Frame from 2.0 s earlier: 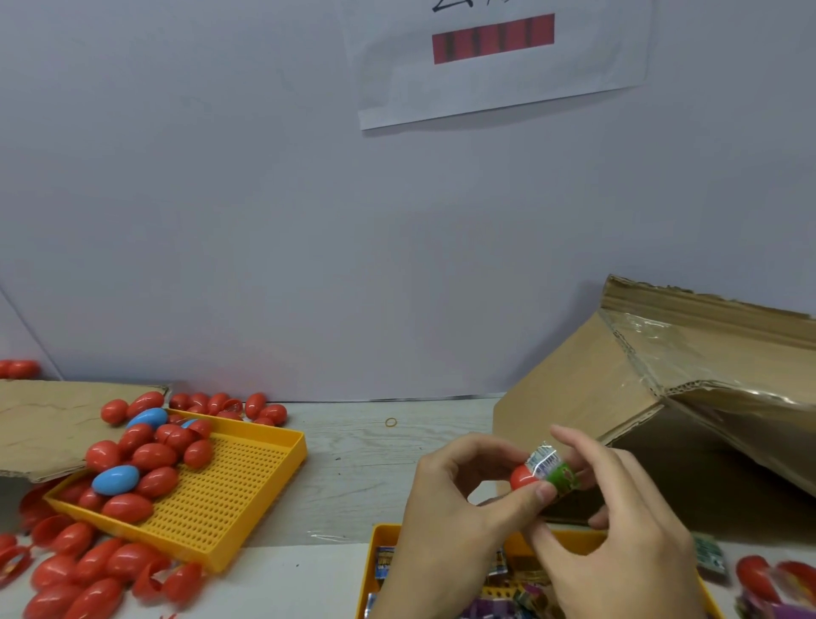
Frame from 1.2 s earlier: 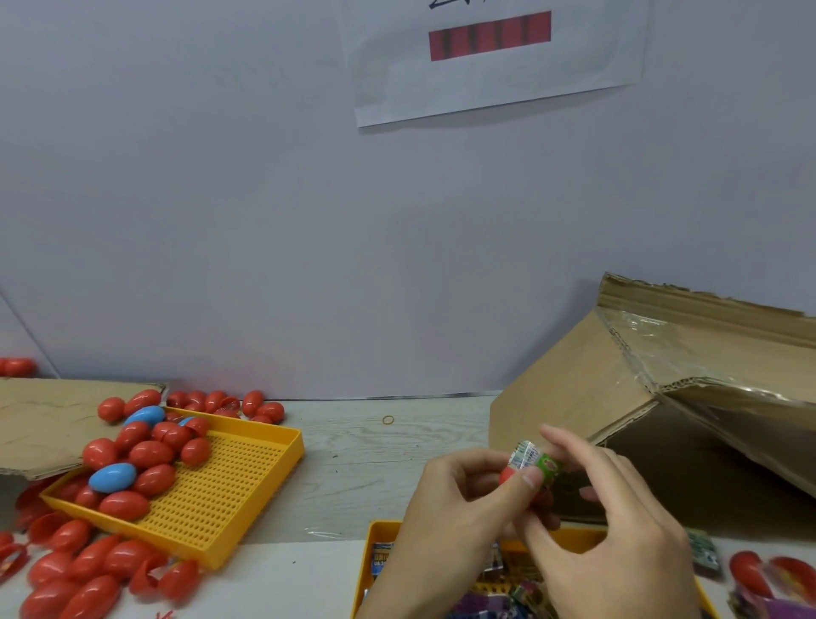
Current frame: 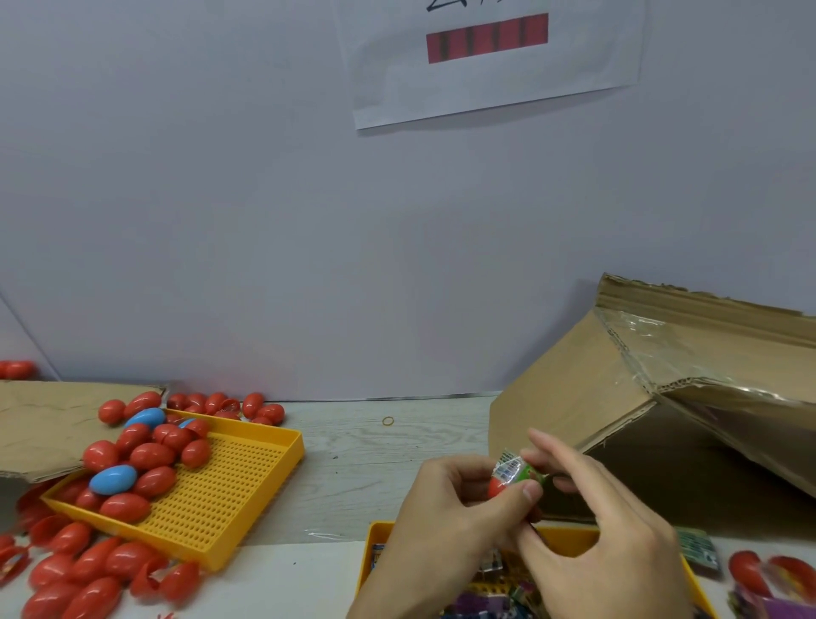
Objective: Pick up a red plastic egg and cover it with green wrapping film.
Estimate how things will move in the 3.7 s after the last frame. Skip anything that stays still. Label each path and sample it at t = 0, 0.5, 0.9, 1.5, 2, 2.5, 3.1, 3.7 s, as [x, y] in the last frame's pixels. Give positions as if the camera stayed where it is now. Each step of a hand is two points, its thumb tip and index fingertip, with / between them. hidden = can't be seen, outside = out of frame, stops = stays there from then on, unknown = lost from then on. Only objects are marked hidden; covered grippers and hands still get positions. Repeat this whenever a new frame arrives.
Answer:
red plastic egg: [509, 488] [504, 485] [511, 474] [526, 473] [534, 476] [522, 477] [528, 478] [532, 482]
green wrapping film sleeve: [515, 473] [508, 474] [508, 474] [526, 476] [537, 479] [525, 474] [529, 474] [533, 480]
left hand: [540, 487]/[543, 482] [540, 478]/[547, 484] [537, 477]/[549, 480] [513, 445]/[556, 469] [537, 451]/[559, 476] [514, 442]/[547, 484] [516, 462]/[551, 490] [531, 465]/[559, 495]
right hand: [498, 544]/[504, 445] [495, 549]/[496, 451] [498, 541]/[500, 448] [492, 533]/[512, 445] [505, 545]/[504, 456] [493, 539]/[498, 448] [528, 530]/[504, 444] [525, 528]/[511, 445]

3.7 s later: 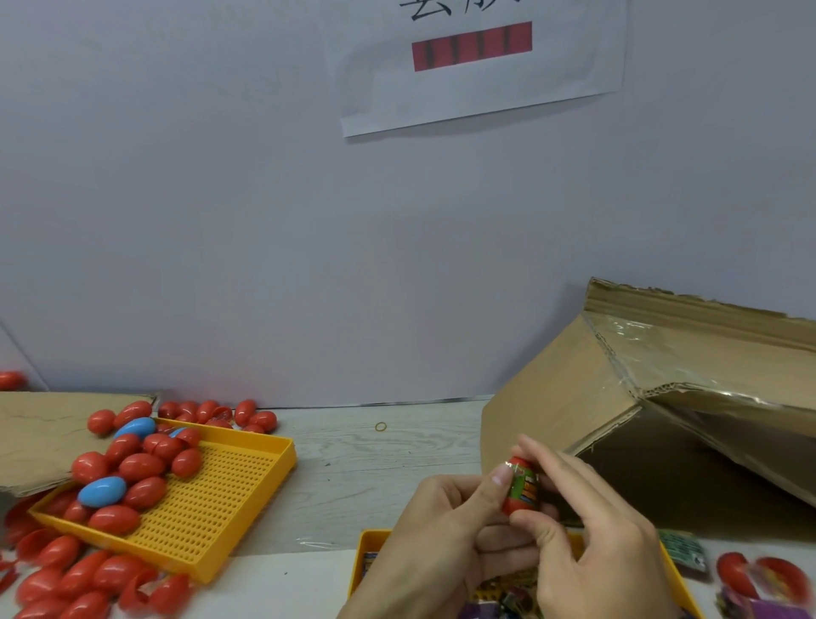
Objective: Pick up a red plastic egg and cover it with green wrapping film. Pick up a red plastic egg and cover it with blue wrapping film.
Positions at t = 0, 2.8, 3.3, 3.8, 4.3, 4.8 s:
red plastic egg: hidden [292, 375] [414, 470] [392, 439] [393, 439] [444, 498]
blue wrapping film sleeve: hidden hidden hidden hidden [467, 572] [511, 491]
left hand: [518, 472]/[547, 500] [297, 366]/[318, 366] [415, 452]/[433, 433] [402, 429]/[402, 413] [405, 431]/[403, 415] [512, 481]/[507, 501]
right hand: [514, 534]/[499, 451] [439, 572]/[430, 543] [468, 545]/[451, 531] outside [434, 593]/[432, 581] [486, 514]/[498, 491]

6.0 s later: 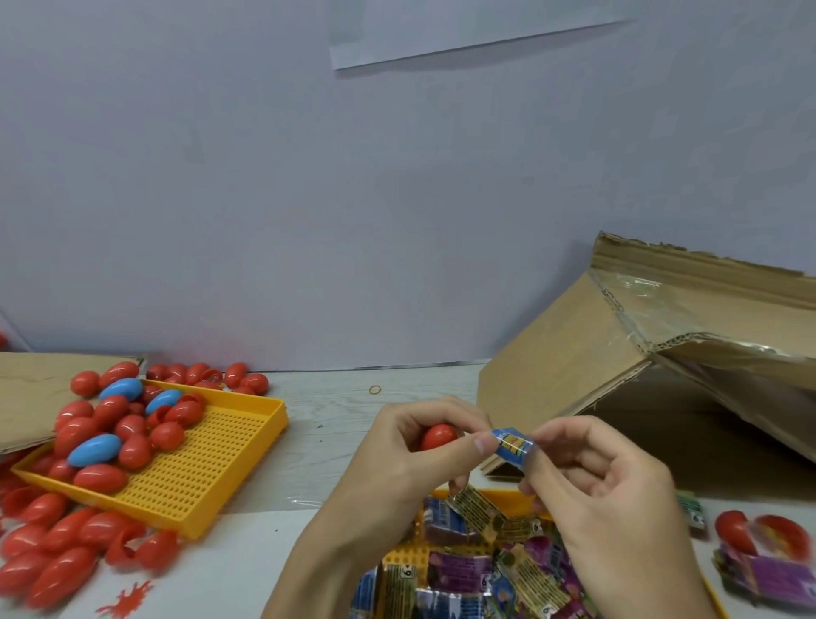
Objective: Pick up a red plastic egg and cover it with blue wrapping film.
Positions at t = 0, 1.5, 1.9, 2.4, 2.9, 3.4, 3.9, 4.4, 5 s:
red plastic egg: [440, 439] [452, 475] [450, 467] [447, 451] [459, 454] [453, 449] [448, 449] [452, 456] [453, 454]
blue wrapping film sleeve: [513, 447] [489, 459] [492, 461] [490, 456] [503, 468] [496, 466] [499, 458] [503, 475] [503, 470]
left hand: [501, 445]/[499, 456] [491, 432]/[498, 431] [493, 429]/[498, 407] [494, 445]/[502, 404] [493, 471]/[511, 450] [488, 465]/[507, 433] [485, 469]/[504, 427] [485, 471]/[507, 444] [496, 462]/[504, 448]
right hand: [508, 456]/[523, 452] [521, 465]/[496, 429] [503, 479]/[491, 479] [529, 493]/[496, 495] [518, 459]/[491, 462] [511, 472]/[488, 487] [549, 470]/[497, 480] [508, 453]/[480, 490] [510, 460]/[490, 482]

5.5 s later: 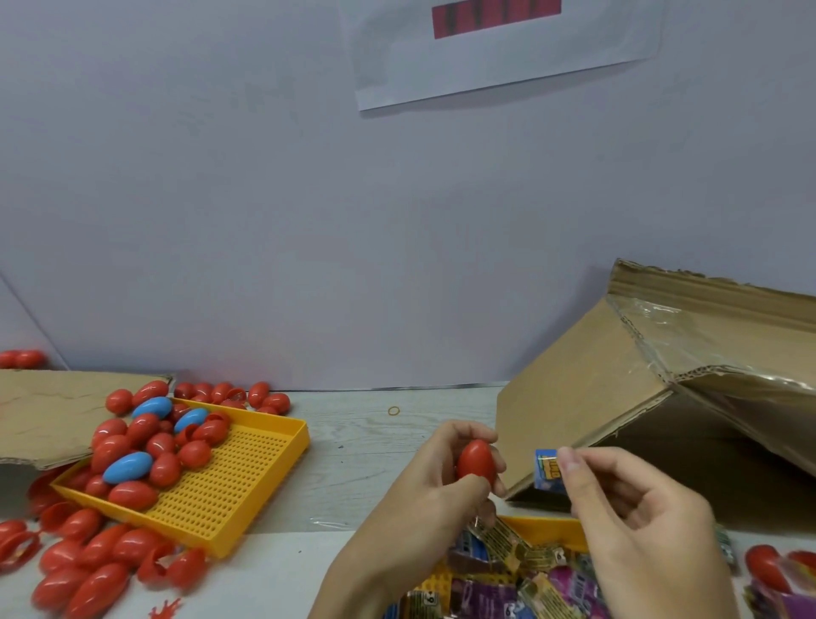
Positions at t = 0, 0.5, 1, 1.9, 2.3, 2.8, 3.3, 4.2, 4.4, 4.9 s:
red plastic egg: [477, 463] [510, 463] [478, 428] [461, 419] [515, 458] [519, 465] [507, 461] [524, 475] [525, 478] [516, 463]
blue wrapping film sleeve: [551, 468] [563, 461] [561, 461] [561, 460] [562, 459] [550, 462] [528, 456] [546, 473] [546, 475] [540, 458]
left hand: [495, 493]/[505, 444] [502, 442]/[513, 435] [504, 450]/[480, 412] [462, 410]/[478, 406] [519, 458]/[524, 441] [526, 486]/[520, 453] [536, 474]/[516, 446] [551, 495]/[531, 461] [552, 503]/[528, 466] [537, 473]/[532, 446]
right hand: [549, 459]/[548, 482] [567, 451]/[567, 470] [567, 453]/[565, 469] [568, 451]/[562, 469] [569, 448]/[563, 469] [552, 471]/[548, 457] [528, 481]/[532, 459] [541, 474]/[546, 465] [538, 477]/[544, 472] [529, 499]/[535, 445]

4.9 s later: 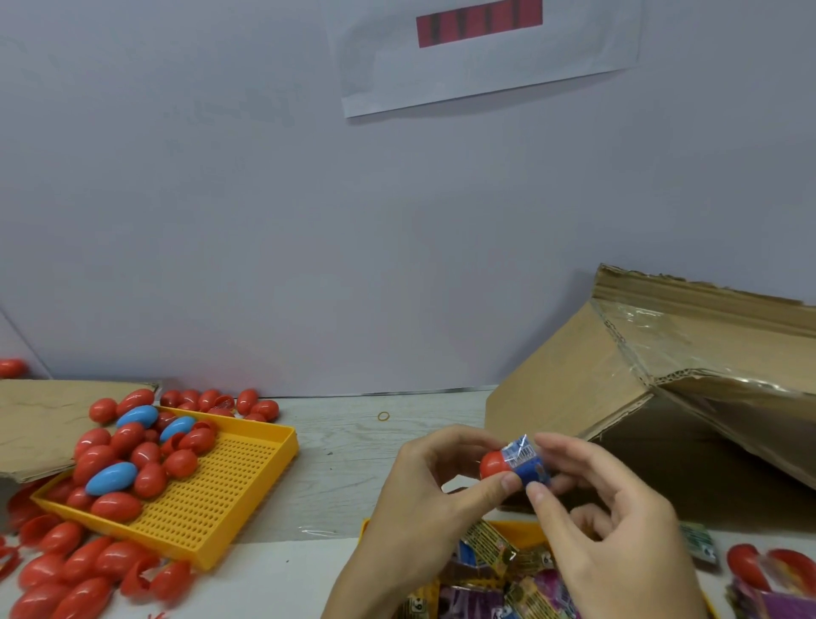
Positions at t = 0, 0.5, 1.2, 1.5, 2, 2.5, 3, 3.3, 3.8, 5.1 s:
red plastic egg: [502, 467] [529, 475] [511, 481] [507, 481] [508, 473] [507, 473] [524, 468] [528, 466] [530, 466] [526, 458]
blue wrapping film sleeve: [525, 462] [548, 463] [518, 468] [513, 467] [516, 459] [514, 459] [526, 460] [531, 461] [532, 462] [514, 460]
left hand: [523, 477]/[518, 450] [553, 471]/[541, 461] [550, 474]/[550, 468] [536, 473]/[542, 480] [536, 466]/[546, 474] [534, 466]/[540, 494] [520, 444]/[549, 463] [520, 443]/[542, 462] [522, 441]/[547, 457] [544, 444]/[553, 470]
right hand: [516, 503]/[521, 449] [497, 517]/[527, 432] [501, 525]/[516, 439] [492, 532]/[505, 439] [495, 543]/[506, 451] [483, 533]/[506, 444] [491, 538]/[508, 450] [495, 531]/[517, 453] [495, 527]/[522, 452] [502, 524]/[517, 447]

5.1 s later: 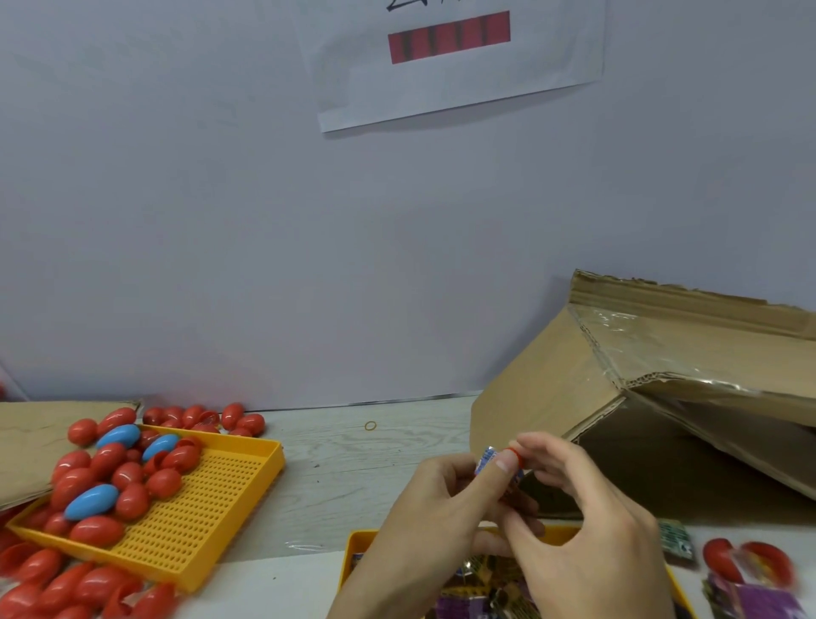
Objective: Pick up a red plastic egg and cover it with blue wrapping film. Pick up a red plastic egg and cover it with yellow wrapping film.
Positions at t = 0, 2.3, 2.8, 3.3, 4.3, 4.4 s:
red plastic egg: [163, 484] [163, 484] hidden hidden [400, 448] [403, 447]

